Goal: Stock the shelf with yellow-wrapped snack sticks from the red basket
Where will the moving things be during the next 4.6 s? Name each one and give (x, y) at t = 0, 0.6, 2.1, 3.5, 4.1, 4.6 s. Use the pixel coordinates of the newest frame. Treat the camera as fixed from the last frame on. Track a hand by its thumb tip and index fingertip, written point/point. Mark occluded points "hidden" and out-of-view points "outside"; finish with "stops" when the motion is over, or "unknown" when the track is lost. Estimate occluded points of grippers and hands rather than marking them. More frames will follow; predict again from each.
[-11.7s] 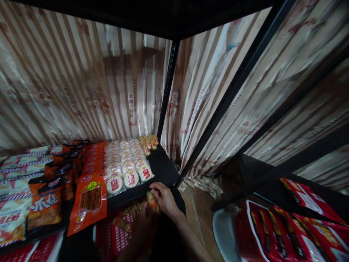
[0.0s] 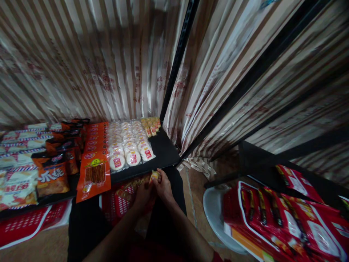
yellow-wrapped snack stick: (154, 177) (160, 171) (165, 155) (165, 142) (164, 135) (163, 130)
right hand: (155, 178)/(157, 169) (160, 173)/(166, 167) (167, 160)/(166, 157) (165, 151)/(165, 145) (164, 142)/(164, 137) (163, 137)/(164, 132)

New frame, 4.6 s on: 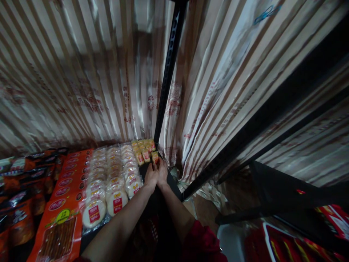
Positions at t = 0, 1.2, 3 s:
right hand: (157, 165)/(158, 158) (153, 159)/(154, 155) (152, 216)/(147, 206)

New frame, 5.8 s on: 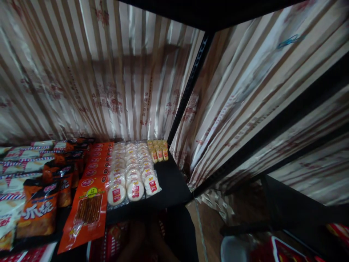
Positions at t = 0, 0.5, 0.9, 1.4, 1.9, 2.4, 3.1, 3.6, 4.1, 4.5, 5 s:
yellow-wrapped snack stick: hidden hidden hidden (151, 227) (157, 227) (164, 224) (169, 216) (167, 207) (167, 202) (168, 204) (169, 198)
right hand: (141, 216)/(140, 216) (151, 223)/(144, 225) (150, 225)/(145, 229) (154, 224)/(150, 229) (157, 217)/(158, 224) (164, 216)/(165, 220) (174, 220)/(171, 212) (171, 217)/(170, 209) (172, 212)/(172, 199) (172, 207)/(169, 201) (171, 206)/(169, 196)

